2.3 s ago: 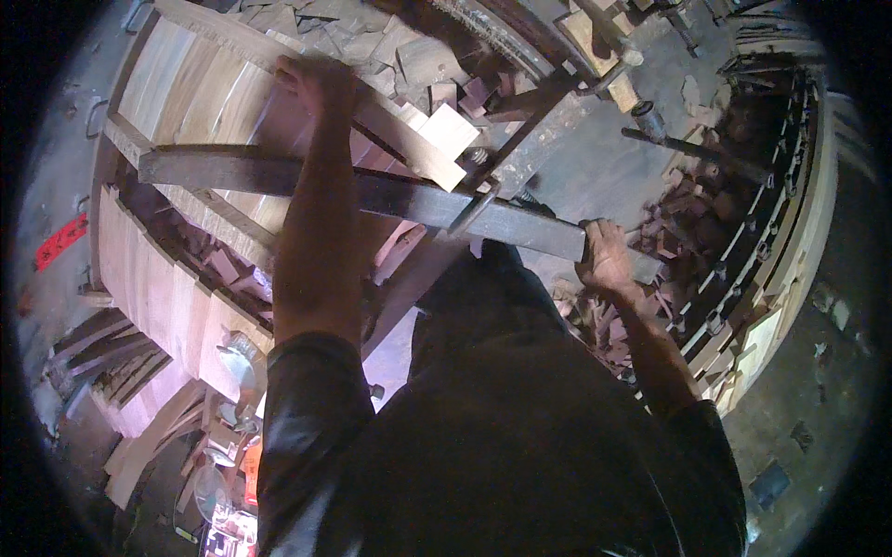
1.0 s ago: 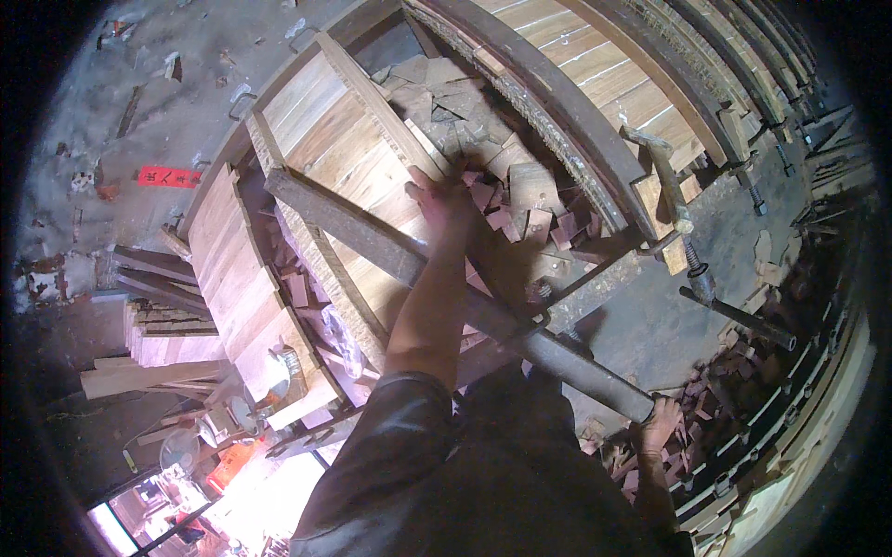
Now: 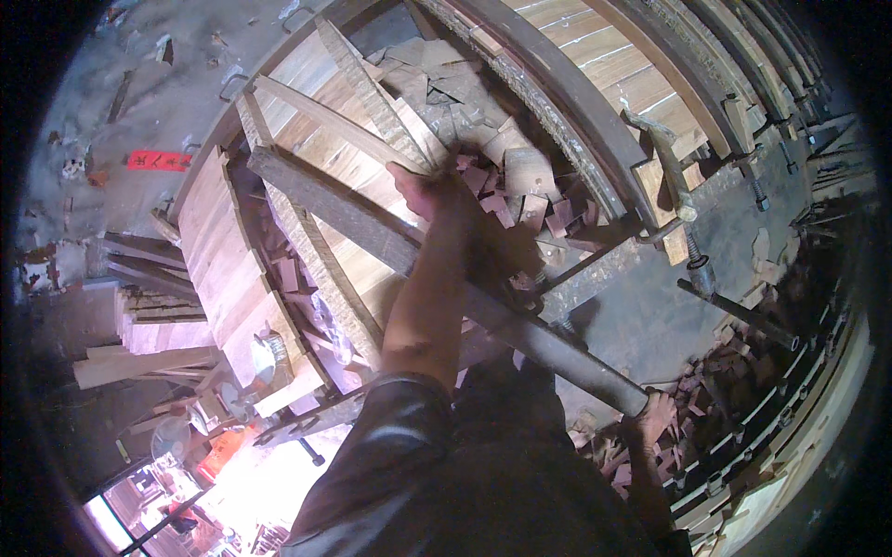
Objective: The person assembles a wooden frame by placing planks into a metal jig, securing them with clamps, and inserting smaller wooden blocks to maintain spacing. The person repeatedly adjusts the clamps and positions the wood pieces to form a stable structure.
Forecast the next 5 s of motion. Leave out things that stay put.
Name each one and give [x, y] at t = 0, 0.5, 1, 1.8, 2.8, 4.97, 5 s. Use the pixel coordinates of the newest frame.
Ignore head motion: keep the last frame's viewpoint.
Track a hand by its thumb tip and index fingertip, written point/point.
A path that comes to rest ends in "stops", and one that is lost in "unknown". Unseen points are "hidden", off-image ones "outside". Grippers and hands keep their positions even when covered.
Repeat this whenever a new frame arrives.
dark square metal tube: [467, 299] [467, 296] [468, 291] [459, 289] [451, 287] [425, 197] [425, 197]
left hand: [448, 156]/[407, 161] [448, 160]/[394, 166] [439, 169]/[403, 164] [444, 158]/[414, 159] [433, 183]/[383, 160] [444, 167]/[406, 149] [439, 162]/[402, 146]
right hand: [628, 410]/[651, 397] [631, 407]/[649, 395] [634, 405]/[652, 397] [630, 406]/[646, 391] [622, 395]/[635, 386] [548, 394]/[544, 380] [546, 393]/[543, 377]

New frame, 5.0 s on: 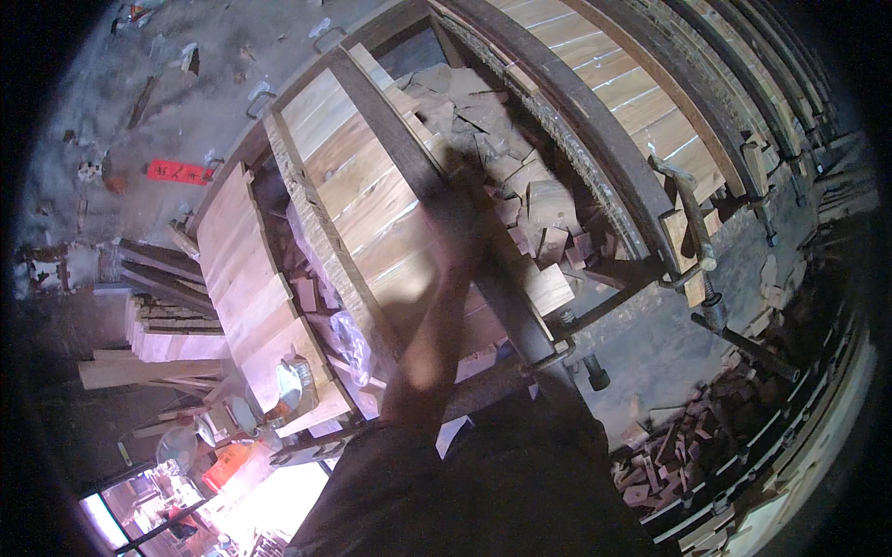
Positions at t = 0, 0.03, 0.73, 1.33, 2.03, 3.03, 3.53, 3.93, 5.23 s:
dark square metal tube: [467, 237] [467, 237] [448, 201] [469, 244] [467, 125] stops
left hand: [485, 208]/[447, 186] [481, 203]/[444, 183] [446, 148]/[412, 151] [477, 198]/[432, 172] [448, 452]/[437, 439] [356, 545]/[347, 539] [357, 542]/[358, 536] [263, 504]/[261, 499] [181, 281]/[177, 283]
right hand: [570, 422]/[566, 409] [569, 421]/[565, 407] [559, 382]/[556, 396] [557, 388]/[552, 393] [571, 406]/[567, 404] [398, 504]/[396, 494] [329, 502]/[328, 498] [280, 467]/[277, 460] [301, 492]/[310, 491]

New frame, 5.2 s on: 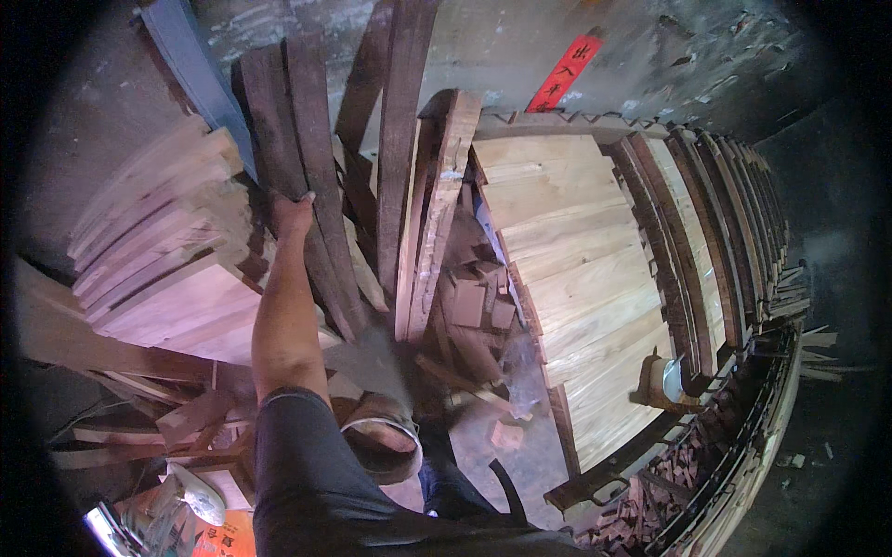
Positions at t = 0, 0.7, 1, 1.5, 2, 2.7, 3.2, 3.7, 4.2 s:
dark square metal tube: [290, 195] [439, 369] [482, 431] [517, 498] [568, 537] [645, 489] [635, 476] [650, 444] [670, 377]
left hand: [310, 194]/[275, 192] [428, 363]/[396, 341] [446, 407]/[430, 388] [485, 461]/[480, 454] [598, 545]/[593, 531] [661, 517]/[658, 517] [660, 491]/[653, 491] [679, 453]/[675, 451] [691, 424]/[687, 417]
right hand: [591, 528]/[594, 522] [545, 460]/[576, 364] [567, 514]/[583, 477] outside/[621, 553] outside outside outside [618, 549]/[624, 542] [667, 488]/[671, 479]

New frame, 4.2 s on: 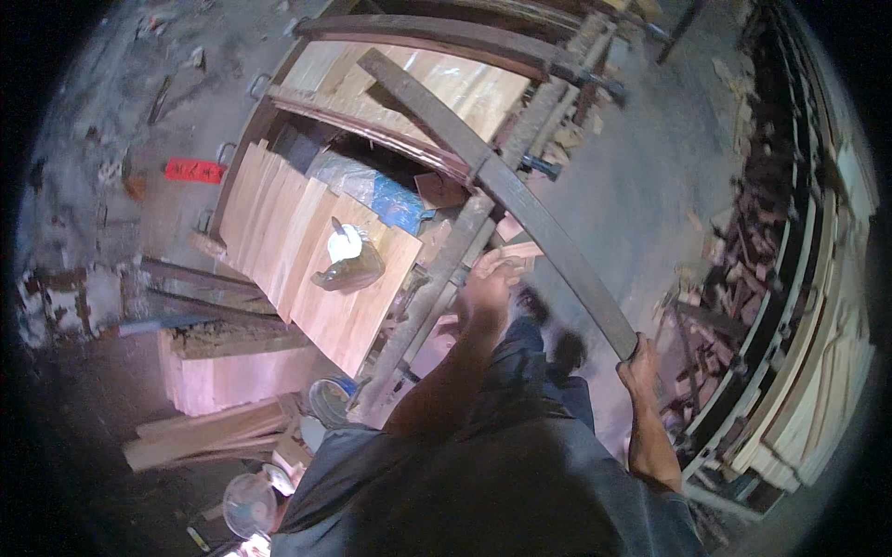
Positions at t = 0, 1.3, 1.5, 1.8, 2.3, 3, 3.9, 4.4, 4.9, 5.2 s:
dark square metal tube: [513, 195] [449, 161] [423, 149] [399, 136] [384, 130] [405, 140] [355, 114] [355, 117] [370, 123] [370, 123]
left hand: [507, 259]/[501, 250] [461, 144]/[408, 147] [417, 130]/[370, 135] [423, 126]/[378, 133] [396, 122]/[355, 129] [445, 134]/[411, 141] [457, 137]/[441, 147] [452, 140]/[437, 147] [429, 216]/[423, 215] [447, 296]/[453, 300]
right hand: [633, 359]/[637, 340] [648, 283]/[643, 282] [599, 242]/[596, 231] [575, 230]/[580, 237] [525, 204]/[530, 213] [465, 147]/[464, 146] [473, 186]/[464, 131] [470, 181]/[463, 132] [454, 139]/[464, 126] [847, 262]/[833, 187]

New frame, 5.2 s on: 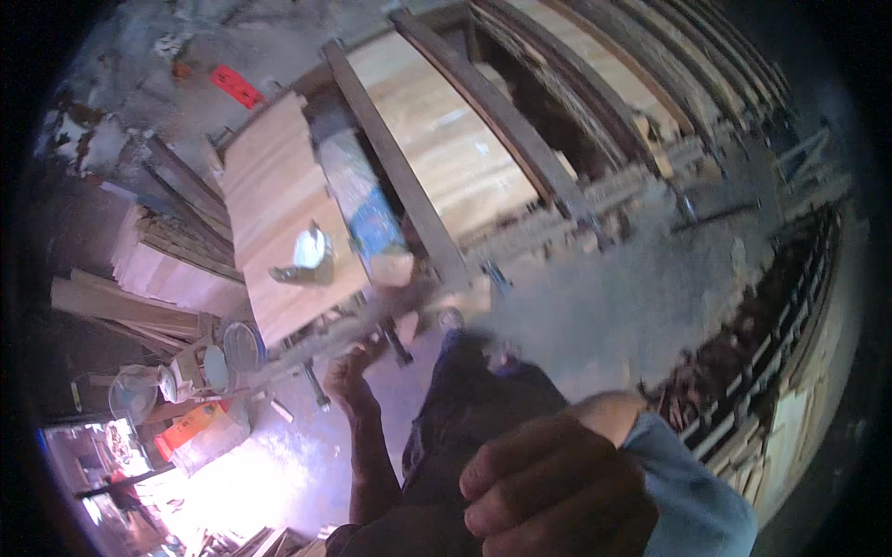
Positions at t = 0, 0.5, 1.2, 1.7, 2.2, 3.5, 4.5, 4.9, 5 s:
rough brown wooden wedge: hidden hidden [253, 349] [253, 349] [253, 349] [254, 418] [257, 413] [258, 407] [260, 404]
pale wooden wedge: hidden hidden hidden hidden hidden [280, 352] [242, 380] [242, 394] [239, 398]
left hand: [356, 352]/[359, 357] outside [285, 495]/[283, 488] [282, 476]/[287, 479] [236, 427]/[245, 428] [235, 408]/[243, 408] stops
right hand: outside/[518, 534] [405, 453]/[425, 454] [284, 482]/[284, 488] [244, 415]/[246, 415] [261, 361]/[264, 355] [284, 357]/[281, 339] [234, 395]/[249, 388] [236, 416]/[244, 408] [243, 395]/[250, 393]

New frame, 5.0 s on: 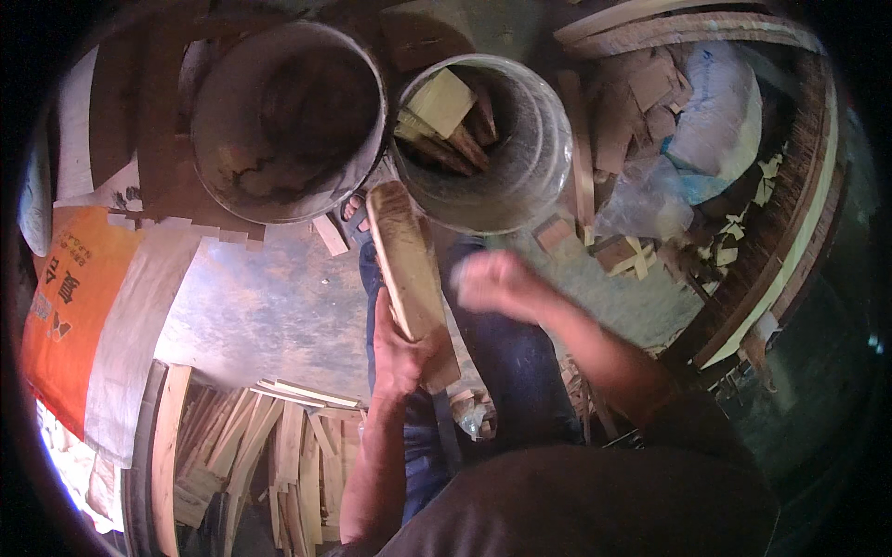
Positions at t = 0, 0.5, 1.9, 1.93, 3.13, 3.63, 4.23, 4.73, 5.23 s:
rough brown wooden wedge: [435, 285] [410, 298] [425, 373] [436, 383] [662, 446] [711, 405] [754, 339] [774, 321] [764, 321]
pale wooden wedge: [408, 278] [386, 305] [481, 461] [499, 471] [675, 475] [722, 425] [765, 357] [780, 335] [808, 300]
thick pale wooden wedge: [467, 146] [445, 142] [601, 511] [615, 520] [667, 490] [721, 437] [765, 356] [779, 344] [779, 344]
left hand: [445, 328]/[408, 290] [422, 340]/[385, 305] [497, 502]/[486, 433] [505, 515]/[498, 442] [657, 492]/[665, 471] [714, 437]/[719, 423] [760, 365]/[767, 351] [773, 351]/[777, 339] [772, 317]/[785, 306]
right hand: [462, 294]/[457, 273] [458, 159]/[470, 130] [531, 506]/[521, 474] [534, 519]/[528, 482] [631, 495]/[650, 479] [693, 446]/[704, 431] [741, 372]/[749, 354] [757, 350]/[766, 338] [790, 312]/[800, 305]

